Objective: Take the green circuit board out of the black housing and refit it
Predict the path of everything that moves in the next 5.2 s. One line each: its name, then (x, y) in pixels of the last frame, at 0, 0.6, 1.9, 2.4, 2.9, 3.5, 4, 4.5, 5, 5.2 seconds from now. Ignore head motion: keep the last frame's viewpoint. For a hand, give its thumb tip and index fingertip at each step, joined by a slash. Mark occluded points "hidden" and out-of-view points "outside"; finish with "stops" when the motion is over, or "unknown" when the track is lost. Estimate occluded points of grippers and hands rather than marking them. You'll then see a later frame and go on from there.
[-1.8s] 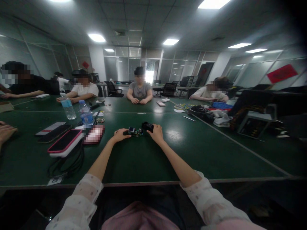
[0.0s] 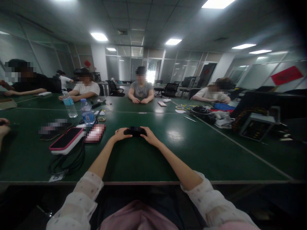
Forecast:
black plastic housing: (136, 131) (136, 131) (136, 131) (136, 131) (144, 123) (149, 127) (148, 126) (139, 128) (137, 130) (135, 131)
right hand: (142, 135)/(140, 127) (141, 135)/(142, 126) (140, 136)/(141, 128) (140, 135)/(141, 128) (146, 127)/(149, 122) (150, 130)/(154, 125) (150, 129)/(152, 124) (142, 132)/(143, 124) (141, 134)/(140, 126) (140, 135)/(140, 128)

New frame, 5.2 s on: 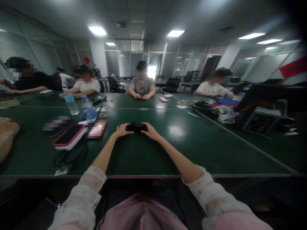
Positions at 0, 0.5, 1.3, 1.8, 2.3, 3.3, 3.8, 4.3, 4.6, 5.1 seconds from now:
black plastic housing: (137, 127) (137, 127) (137, 127) (137, 127) (137, 127) (137, 127) (137, 127) (142, 121) (149, 119) (149, 123)
right hand: (142, 131)/(141, 123) (142, 131)/(142, 124) (142, 131)/(142, 124) (142, 132)/(141, 123) (142, 131)/(142, 123) (142, 131)/(142, 123) (142, 131)/(142, 123) (145, 125)/(147, 119) (151, 124)/(154, 118) (151, 127)/(154, 120)

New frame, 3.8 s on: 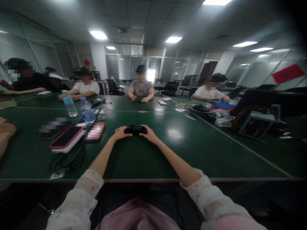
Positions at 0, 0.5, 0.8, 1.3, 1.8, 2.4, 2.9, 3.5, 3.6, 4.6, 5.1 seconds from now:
black plastic housing: (136, 130) (141, 124) (147, 122) (148, 125) (147, 125) (138, 127) (137, 128) (136, 129) (136, 129) (139, 126) (148, 124)
right hand: (140, 134)/(141, 126) (144, 128)/(145, 122) (149, 126)/(153, 121) (149, 129)/(152, 123) (150, 129)/(152, 123) (142, 130)/(142, 123) (142, 131)/(142, 124) (142, 134)/(141, 127) (142, 134)/(141, 126) (142, 130)/(144, 123) (149, 128)/(152, 123)

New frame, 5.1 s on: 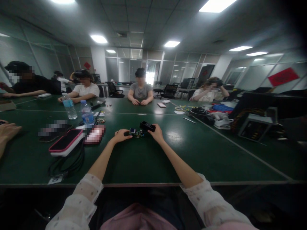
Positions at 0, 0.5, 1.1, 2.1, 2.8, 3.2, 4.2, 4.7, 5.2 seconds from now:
black plastic housing: (148, 127) (147, 128) (142, 125) (136, 132) (147, 123) (148, 129) (141, 125) (136, 132) (135, 132)
right hand: (149, 131)/(152, 125) (149, 133)/(152, 126) (145, 130)/(147, 123) (141, 137)/(141, 129) (149, 128)/(152, 122) (151, 132)/(153, 126) (144, 130)/(146, 122) (141, 136)/(140, 128) (141, 137)/(140, 129)

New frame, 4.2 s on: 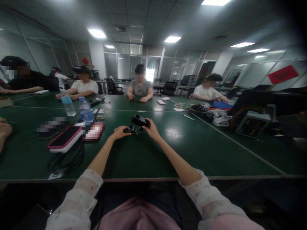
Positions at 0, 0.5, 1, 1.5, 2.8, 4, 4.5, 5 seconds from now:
black plastic housing: (141, 121) (135, 128) (134, 129) (135, 129) (145, 120) (150, 124) stops
right hand: (143, 126)/(145, 119) (140, 133)/(140, 124) (140, 134)/(139, 126) unknown

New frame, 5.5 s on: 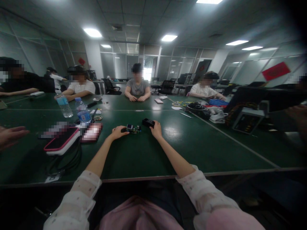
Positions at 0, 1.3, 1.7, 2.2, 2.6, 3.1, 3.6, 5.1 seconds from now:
black plastic housing: (148, 123) (148, 123) (146, 119) (135, 124) (133, 128) (133, 129) (134, 128) (154, 123)
left hand: (129, 132)/(127, 128) (115, 126)/(115, 126) (131, 134)/(128, 125) stops
right hand: (152, 127)/(153, 121) (152, 127)/(153, 121) (148, 124)/(151, 118) (139, 129)/(139, 120) (138, 133)/(137, 125) (138, 133)/(138, 125) (138, 132)/(139, 125) (153, 126)/(159, 121)

